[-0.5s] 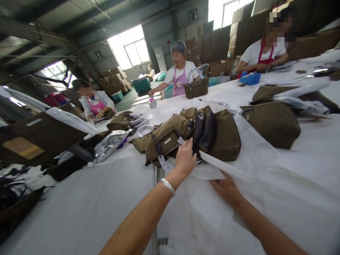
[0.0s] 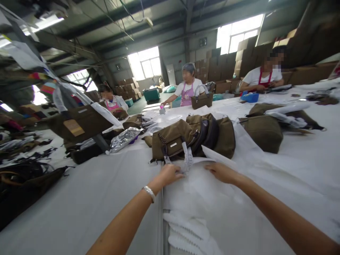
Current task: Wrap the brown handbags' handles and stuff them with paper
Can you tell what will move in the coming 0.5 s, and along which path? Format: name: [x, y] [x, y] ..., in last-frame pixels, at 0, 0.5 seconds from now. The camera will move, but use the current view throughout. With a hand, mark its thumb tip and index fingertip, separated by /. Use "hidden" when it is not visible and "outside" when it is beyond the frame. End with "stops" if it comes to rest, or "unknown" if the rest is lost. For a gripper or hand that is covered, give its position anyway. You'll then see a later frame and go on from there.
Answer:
brown handbag with white-wrapped handles: [171, 140] [160, 162]
left hand: [184, 170]/[180, 171] [125, 57]/[136, 73]
right hand: [211, 171]/[202, 169] outside/[224, 183]

